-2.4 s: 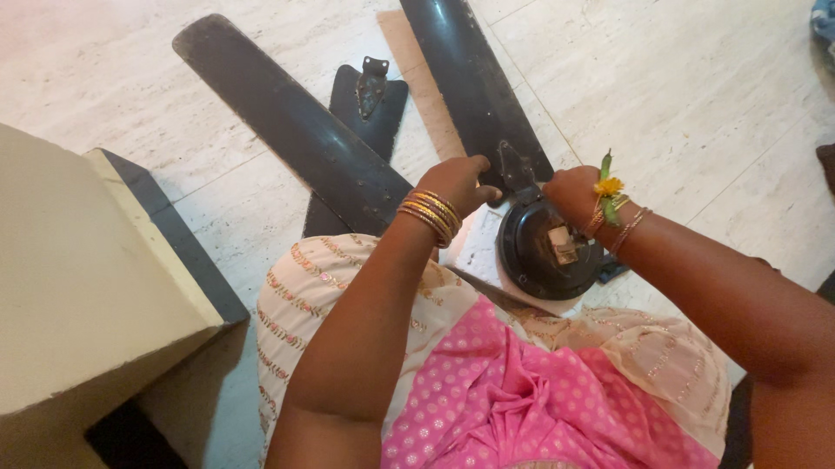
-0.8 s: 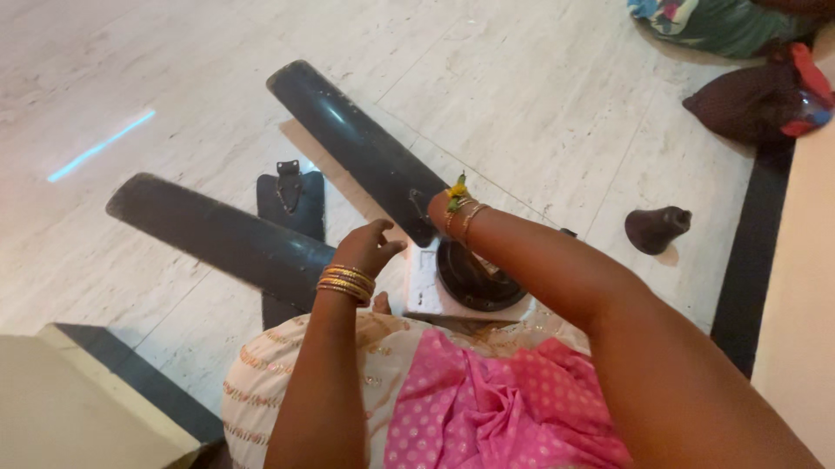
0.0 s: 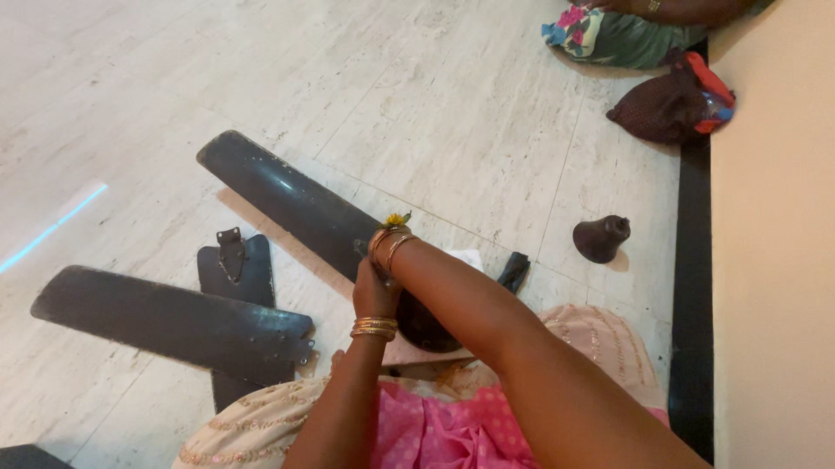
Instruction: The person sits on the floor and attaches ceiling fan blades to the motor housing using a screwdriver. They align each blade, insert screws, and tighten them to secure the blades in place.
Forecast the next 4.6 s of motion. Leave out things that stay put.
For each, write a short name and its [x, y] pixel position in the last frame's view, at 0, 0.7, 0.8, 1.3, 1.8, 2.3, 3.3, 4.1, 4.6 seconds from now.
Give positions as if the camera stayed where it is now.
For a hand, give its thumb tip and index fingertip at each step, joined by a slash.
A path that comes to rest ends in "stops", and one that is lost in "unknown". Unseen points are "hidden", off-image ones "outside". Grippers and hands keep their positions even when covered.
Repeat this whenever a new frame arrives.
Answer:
black fan blade: [294, 206] [273, 202] [272, 203] [288, 207] [294, 209] [294, 215] stops
green-handled screwdriver: hidden hidden hidden [387, 249] [407, 255] [407, 257] [407, 255] [417, 250] [407, 251]
left hand: [404, 268]/[382, 254] [399, 254]/[374, 247] [400, 257]/[372, 242] [397, 256]/[386, 245] [406, 268]/[403, 254] stops
right hand: [385, 262]/[383, 253] [379, 258]/[381, 251] [379, 256]/[382, 251] [384, 261]/[372, 236] [396, 264]/[401, 248] [401, 264]/[396, 246] [406, 264]/[396, 248] [403, 255]/[416, 238] [406, 258]/[400, 239]

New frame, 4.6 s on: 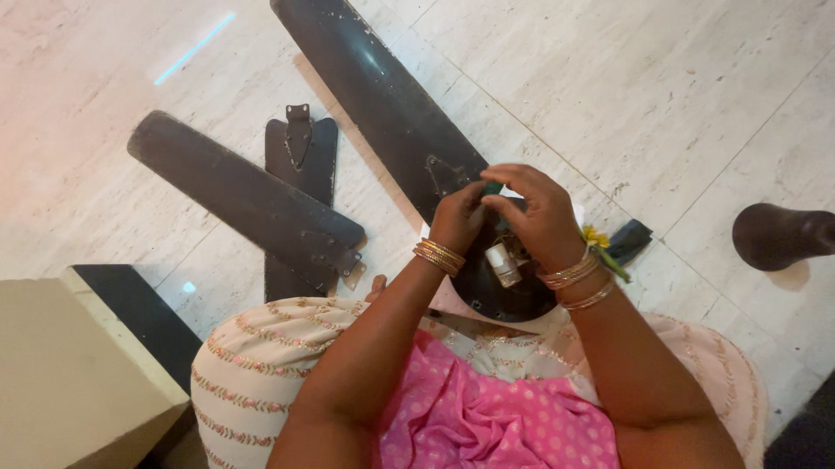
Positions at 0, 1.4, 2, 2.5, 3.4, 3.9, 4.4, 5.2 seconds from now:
right hand: [490, 198]/[489, 171] [504, 191]/[489, 172] [494, 200]/[492, 177] [498, 196]/[494, 174] [492, 202]/[485, 178] [484, 205]/[479, 184] [497, 190]/[490, 172] [499, 196]/[486, 179]

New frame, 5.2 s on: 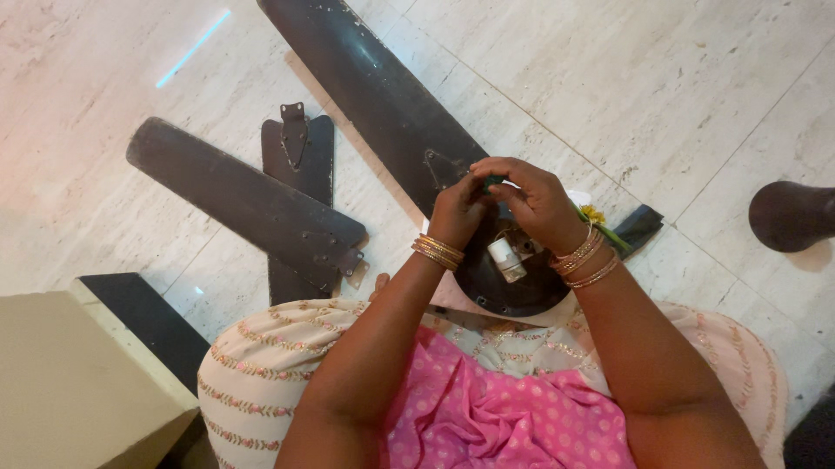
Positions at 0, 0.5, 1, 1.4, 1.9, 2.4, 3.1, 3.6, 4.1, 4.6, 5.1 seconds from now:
right hand: [495, 187]/[481, 170] [483, 187]/[486, 164] [486, 184]/[485, 160] [486, 191]/[476, 159] [489, 185]/[475, 157] [483, 192]/[470, 165] [485, 187]/[485, 161] [491, 181]/[494, 157] [493, 178]/[507, 157] [485, 187]/[491, 175] [489, 185]/[486, 162]

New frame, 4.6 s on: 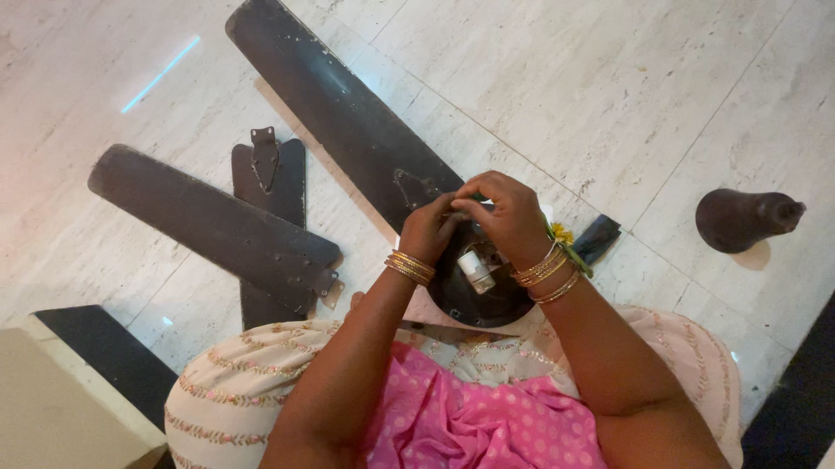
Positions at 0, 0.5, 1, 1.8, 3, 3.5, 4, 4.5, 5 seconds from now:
black fan motor housing: [481, 276] [481, 276] [481, 276] [486, 249] [493, 248] [488, 239] [487, 251] [488, 233] [481, 242]
black fan blade: [337, 112] [337, 109] [332, 113] [339, 98] [353, 95] [344, 93] [372, 74] [462, 26] [460, 49]
white foam block: [437, 314] [437, 314] [437, 314] [437, 314] [492, 290] [488, 280] [481, 297] [480, 286] [473, 296]
green-handled screwdriver: [472, 201] [461, 196] [469, 195] [627, 231] [546, 229] [544, 214] [542, 209] [557, 226] [563, 210]
left hand: [461, 215]/[460, 195] [458, 213]/[455, 192] [455, 213]/[452, 188] [452, 240]/[410, 212] [453, 275]/[419, 242] [447, 263]/[379, 265] [425, 255]/[379, 255] [409, 208]/[377, 196] [440, 269]/[418, 251]
right hand: [455, 205]/[461, 193] [459, 203]/[455, 181] [466, 194]/[468, 169] [605, 222]/[610, 212] [541, 242]/[541, 211] [536, 222]/[545, 194] [540, 218]/[541, 194] [552, 237]/[551, 209] [547, 209]/[551, 196]

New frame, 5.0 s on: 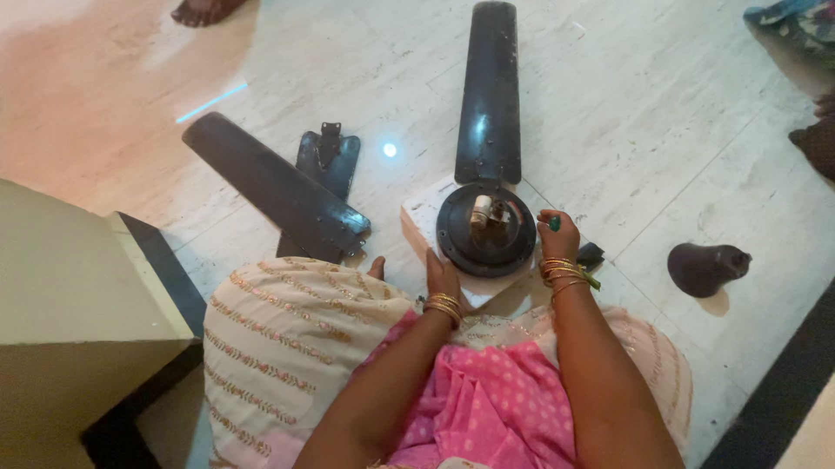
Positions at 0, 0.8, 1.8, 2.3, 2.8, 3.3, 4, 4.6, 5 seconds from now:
black fan motor housing: [485, 229] [492, 230] [491, 231] [490, 233] [490, 233] [495, 234] [509, 236] stops
black fan blade: [489, 95] [515, 96] [599, 143] [606, 152] [632, 179] [636, 185] [649, 182] [633, 188] [633, 188]
white foam block: [475, 242] [487, 240] [490, 240] [488, 241] [489, 243] [493, 243] [501, 244] stops
green-handled screwdriver: [553, 224] [548, 216] [548, 229] [548, 236] [544, 249] [551, 258] [536, 269] [484, 286] hidden
left hand: [447, 260]/[431, 245] [486, 289]/[433, 250] [479, 290]/[429, 243] [475, 294]/[429, 241] [466, 291]/[428, 234] [459, 272]/[418, 236] [368, 188]/[371, 177] [262, 368]/[344, 253] [279, 192]/[286, 174]
right hand: [540, 222]/[544, 212] [534, 209]/[540, 214] [538, 224]/[541, 220] [535, 233]/[542, 228] [531, 247]/[538, 237] [536, 261]/[547, 248] [520, 268]/[528, 261] [469, 283]/[474, 274] [435, 337]/[436, 328]

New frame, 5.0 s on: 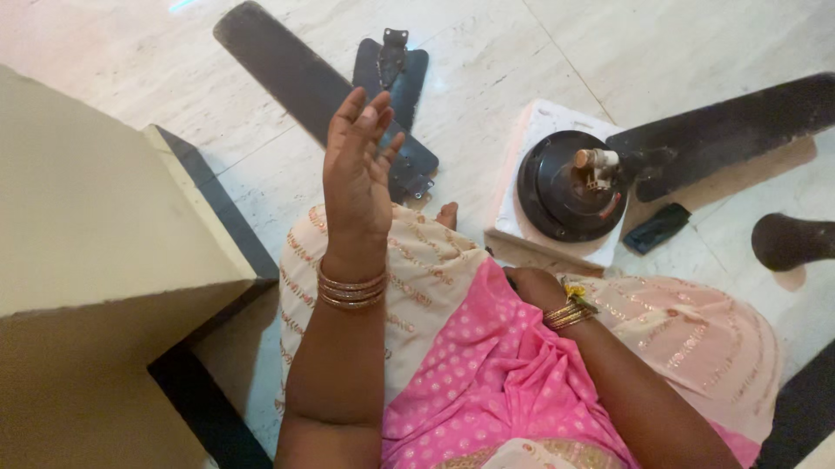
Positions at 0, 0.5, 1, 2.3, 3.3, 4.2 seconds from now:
black fan blade: [313, 94] [313, 94] [313, 94] [336, 99] outside [344, 12]
green-handled screwdriver: hidden hidden hidden hidden [559, 153] [548, 246]
left hand: [368, 117]/[366, 91] [456, 139]/[457, 128] [489, 169]/[480, 157] [467, 111]/[472, 104] [405, 69]/[405, 58] [455, 110]/[443, 93]
right hand: [495, 286]/[494, 276] [497, 320]/[496, 313] [503, 333]/[496, 320] [423, 171]/[420, 156] [545, 135]/[548, 126] [534, 250]/[543, 244]

